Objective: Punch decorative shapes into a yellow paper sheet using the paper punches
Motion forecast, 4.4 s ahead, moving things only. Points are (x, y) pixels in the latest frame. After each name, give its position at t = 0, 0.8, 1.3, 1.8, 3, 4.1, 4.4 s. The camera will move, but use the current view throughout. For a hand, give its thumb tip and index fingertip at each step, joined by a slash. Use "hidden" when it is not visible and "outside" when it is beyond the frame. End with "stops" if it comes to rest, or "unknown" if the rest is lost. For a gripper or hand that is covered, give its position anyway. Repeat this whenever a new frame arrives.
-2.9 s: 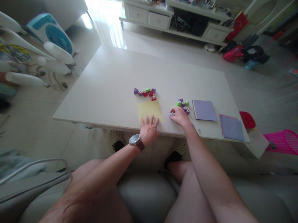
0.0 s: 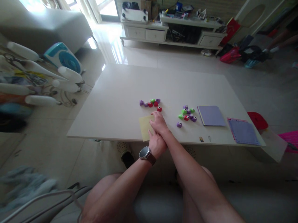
purple paper punch: (146, 105) (146, 105) (147, 105) (166, 114) (174, 133) (175, 128) (174, 128)
left hand: (165, 140)/(166, 129) (167, 139)/(165, 127) (161, 134)/(159, 125) (162, 138)/(164, 131) (154, 136)/(160, 133) (155, 135)/(160, 136) (149, 120)/(151, 120)
right hand: (152, 120)/(150, 114) (160, 120)/(158, 117) (150, 108)/(146, 106) (166, 114)/(166, 113) (171, 135)/(169, 134) (176, 127)/(175, 128) (174, 127)/(175, 128)

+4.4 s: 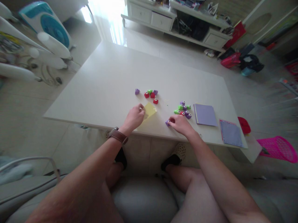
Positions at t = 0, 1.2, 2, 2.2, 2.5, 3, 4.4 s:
yellow paper sheet: (146, 114) (149, 119) (151, 119) stops
left hand: (143, 112)/(146, 112) (154, 129)/(158, 130) (156, 129)/(158, 133) (156, 129)/(158, 133) (156, 128)/(159, 131) (156, 126)/(158, 130) (156, 126)/(158, 130)

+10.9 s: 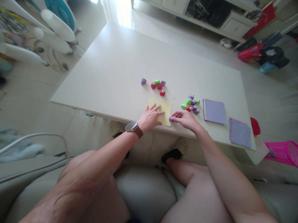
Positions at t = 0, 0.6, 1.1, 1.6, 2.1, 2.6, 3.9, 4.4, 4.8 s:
purple paper punch: (171, 119) (171, 119) (171, 119) (170, 118) (170, 118) (172, 118) (177, 117) (180, 120) (178, 119)
right hand: (170, 119)/(171, 119) (169, 118)/(170, 118) (169, 119)/(172, 118) (169, 119)/(173, 116) (169, 119)/(173, 117) (170, 120)/(174, 117) (177, 118)/(176, 117) (180, 122)/(177, 119) (180, 123)/(174, 121)

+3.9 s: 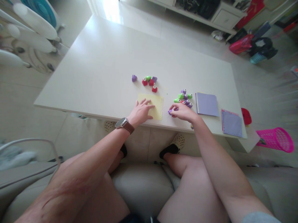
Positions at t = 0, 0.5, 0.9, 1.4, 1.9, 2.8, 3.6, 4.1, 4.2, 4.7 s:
purple paper punch: hidden hidden hidden (177, 108) (174, 112) hidden (187, 107) stops
purple paper punch: (171, 112) (173, 115) (172, 114) (173, 116) (172, 116) hidden (188, 111) stops
red paper punch: (155, 89) (155, 89) (155, 89) (155, 89) (155, 89) (155, 89) (159, 93) (165, 102) (167, 105) (177, 112)
left hand: (152, 118)/(155, 107) (151, 117)/(155, 107) (151, 117)/(155, 107) (151, 117)/(155, 107) (151, 118)/(154, 107) (150, 118)/(153, 107) (148, 118)/(152, 108) (160, 106)/(162, 97) (165, 108)/(167, 98) (177, 116)/(179, 110)
right hand: (170, 114)/(169, 112) (174, 117)/(170, 114) (173, 118)/(168, 117) (175, 109)/(170, 103) (174, 117)/(168, 111) (180, 107)/(178, 109) (159, 96)/(155, 93) (166, 98)/(169, 99) (167, 102)/(169, 102) (184, 110)/(183, 109)

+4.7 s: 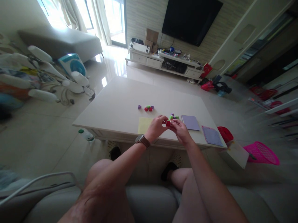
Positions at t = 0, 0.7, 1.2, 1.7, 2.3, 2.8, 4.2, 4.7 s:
red paper punch: (168, 123) (167, 126) (166, 126) (164, 131) (163, 130) (162, 131) stops
left hand: (168, 126)/(169, 122) (159, 123)/(163, 120) (152, 133)/(156, 129) (148, 136)/(154, 131) (148, 136)/(154, 130) (149, 136)/(154, 134) (151, 134)/(154, 136) (151, 134)/(153, 136)
right hand: (171, 121)/(171, 122) (167, 123)/(169, 124) (165, 126)/(167, 127) (163, 130)/(163, 132) (161, 130)/(162, 132) (162, 133)/(161, 132) stops

